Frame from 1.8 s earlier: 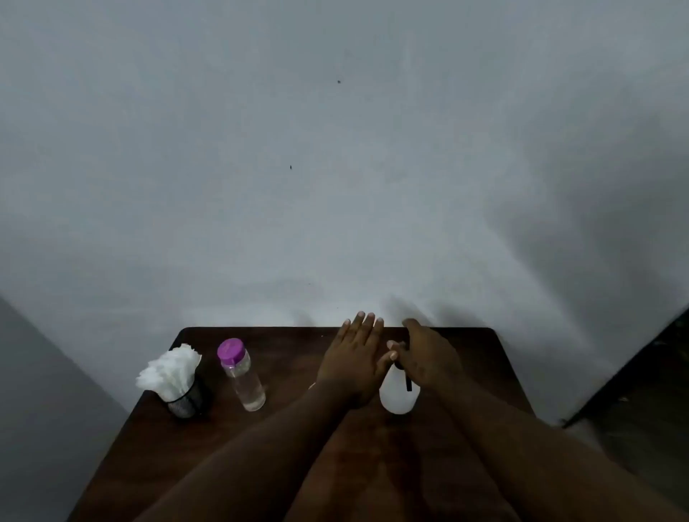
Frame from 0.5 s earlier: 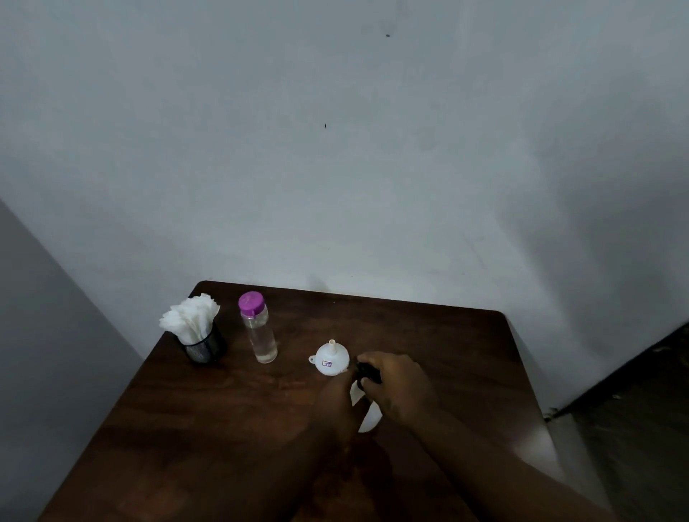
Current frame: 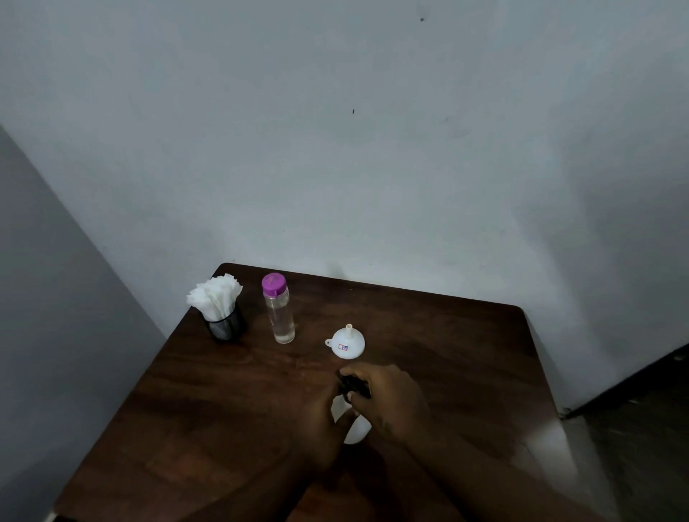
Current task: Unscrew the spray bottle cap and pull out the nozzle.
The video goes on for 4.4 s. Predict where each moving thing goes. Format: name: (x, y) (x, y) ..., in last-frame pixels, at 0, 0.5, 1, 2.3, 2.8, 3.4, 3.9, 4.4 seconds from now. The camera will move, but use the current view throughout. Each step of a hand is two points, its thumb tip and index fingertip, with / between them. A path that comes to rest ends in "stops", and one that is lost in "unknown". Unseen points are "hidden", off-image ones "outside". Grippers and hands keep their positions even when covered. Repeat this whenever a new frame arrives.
right hand: (349, 393)/(340, 362) (348, 397)/(346, 375) (371, 443)/(367, 407) (356, 424)/(361, 405) (355, 431)/(359, 427) (347, 410)/(356, 395) stops

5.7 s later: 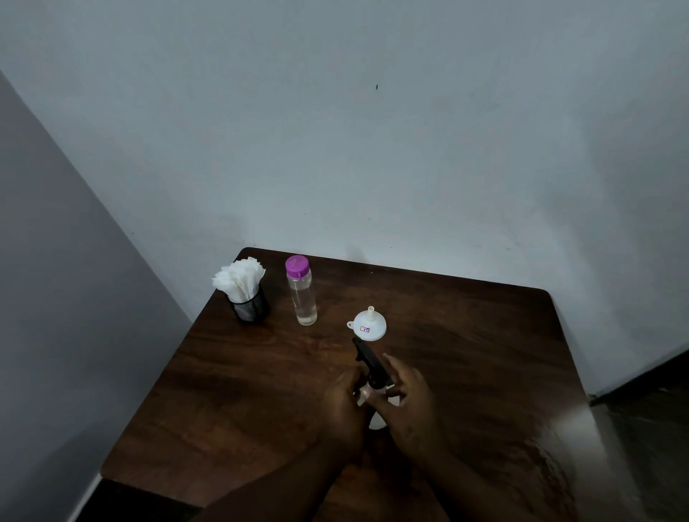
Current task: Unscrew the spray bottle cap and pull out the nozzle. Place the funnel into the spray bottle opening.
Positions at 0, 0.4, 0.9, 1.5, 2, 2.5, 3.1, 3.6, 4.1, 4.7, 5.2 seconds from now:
white spray bottle body: (378, 409) (378, 409) (378, 408) (378, 407) (379, 403) (380, 403) (379, 402) (381, 402) (383, 399) stops
black spray nozzle with tube: (371, 364) (370, 364) (367, 364) (368, 362) (395, 331) (445, 289) (501, 296) (509, 349) (478, 378) stops
left hand: (372, 396)/(370, 376) (383, 390)/(379, 376) (378, 391)/(377, 377) (379, 393)/(378, 377) (388, 394)/(376, 378) stops
right hand: (366, 391)/(380, 364) (373, 389)/(382, 358) (371, 387)/(374, 371) (365, 384)/(371, 368) (385, 355)/(391, 343) (430, 315)/(443, 295) (497, 322)/(507, 314) (510, 368)/(509, 366) (479, 387)/(479, 392) (481, 385)/(487, 394) (409, 336)/(411, 332)

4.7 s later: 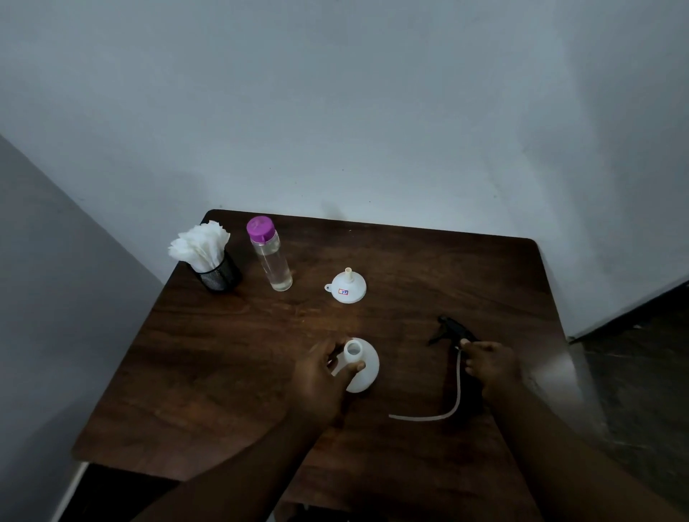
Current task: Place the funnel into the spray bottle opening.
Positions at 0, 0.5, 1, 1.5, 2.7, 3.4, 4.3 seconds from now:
white funnel: (348, 286) (348, 286) (343, 287) (346, 297) (341, 326) (353, 324) (356, 334)
left hand: (362, 363)/(351, 347) (364, 362)/(351, 342) (361, 360)/(348, 341) (360, 362)/(348, 342) (307, 324)/(308, 310) (322, 323)/(323, 318) (325, 334)/(326, 333)
right hand: (463, 343)/(469, 351) (388, 297)/(390, 294) (343, 271)/(349, 266) (353, 279)/(357, 277) (361, 309)/(361, 310) (378, 318)/(372, 317) (378, 330)/(374, 331)

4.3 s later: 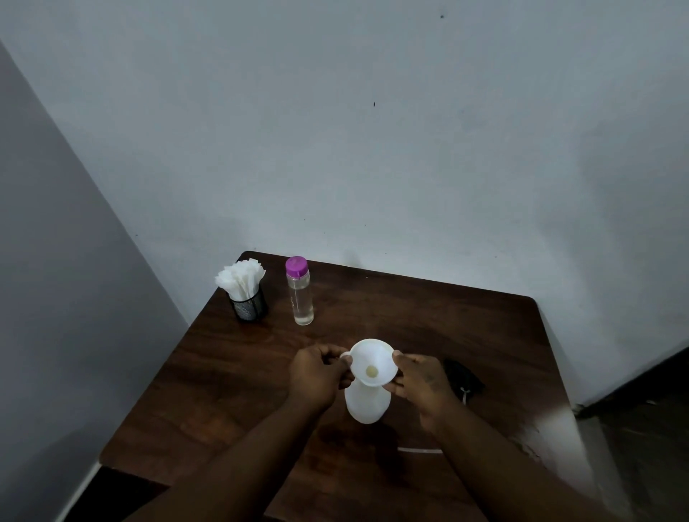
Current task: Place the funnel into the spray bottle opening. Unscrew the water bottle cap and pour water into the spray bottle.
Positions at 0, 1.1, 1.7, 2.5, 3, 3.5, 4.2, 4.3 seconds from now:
clear water bottle: (300, 298) (302, 297) (309, 302) (390, 317) (425, 331) (425, 335) (432, 336) (432, 337)
purple bottle cap: (296, 266) (296, 265) (303, 269) (389, 268) (424, 282) (423, 288) (433, 289) (433, 290)
left hand: (348, 355)/(349, 355) (309, 282)/(282, 274) (316, 272)/(301, 265) (405, 277)/(394, 257) (433, 293)/(428, 271) (439, 299)/(428, 279) (442, 305)/(432, 283) (446, 308)/(428, 282)
right hand: (394, 355)/(389, 358) (337, 277)/(343, 280) (330, 289)/(334, 286) (380, 298)/(391, 272) (414, 309)/(422, 286) (428, 305)/(422, 296) (425, 315)/(436, 296) (425, 316)/(437, 297)

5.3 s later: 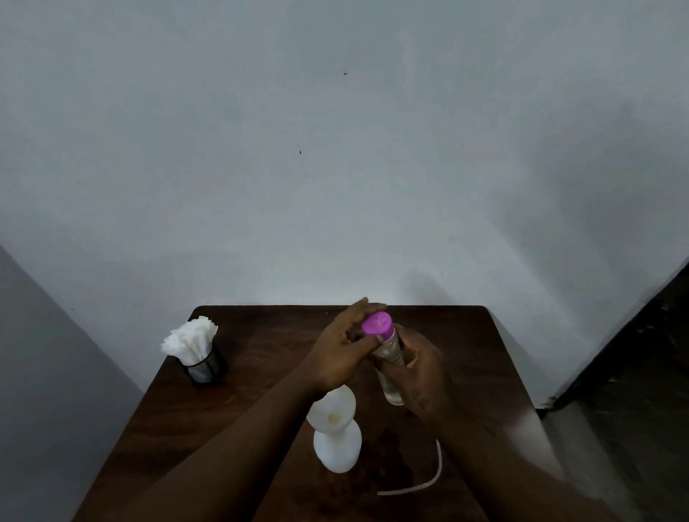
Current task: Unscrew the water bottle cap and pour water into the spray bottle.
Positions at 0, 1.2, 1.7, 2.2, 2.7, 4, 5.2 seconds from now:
clear water bottle: (390, 368) (392, 377) (393, 376) (392, 374) (391, 376) (379, 375) (380, 405)
purple bottle cap: (377, 325) (380, 334) (384, 332) (382, 330) (380, 334) (296, 345) hidden
left hand: (383, 339)/(381, 302) (392, 359)/(386, 308) (390, 348)/(393, 313) (398, 346)/(382, 316) (396, 359)/(383, 311) (310, 360)/(301, 337) (286, 432)/(290, 426)
right hand: (372, 355)/(380, 332) (378, 362)/(384, 343) (380, 365)/(386, 343) (373, 364)/(383, 338) (375, 364)/(385, 340) (362, 379)/(374, 349) (358, 409)/(372, 374)

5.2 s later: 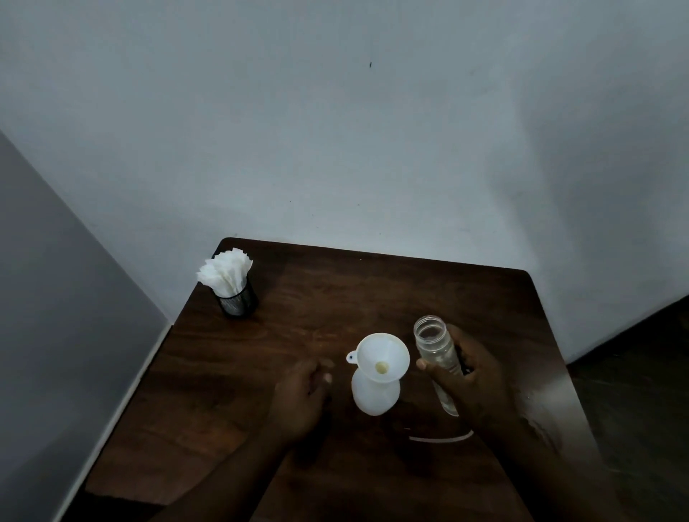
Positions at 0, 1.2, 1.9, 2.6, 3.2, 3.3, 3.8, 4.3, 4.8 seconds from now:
clear water bottle: (441, 364) (466, 371) (472, 370) (475, 366) stops
left hand: (331, 375)/(335, 370) (358, 347)/(356, 363) stops
right hand: (419, 365)/(434, 330) (434, 384)/(435, 342) stops

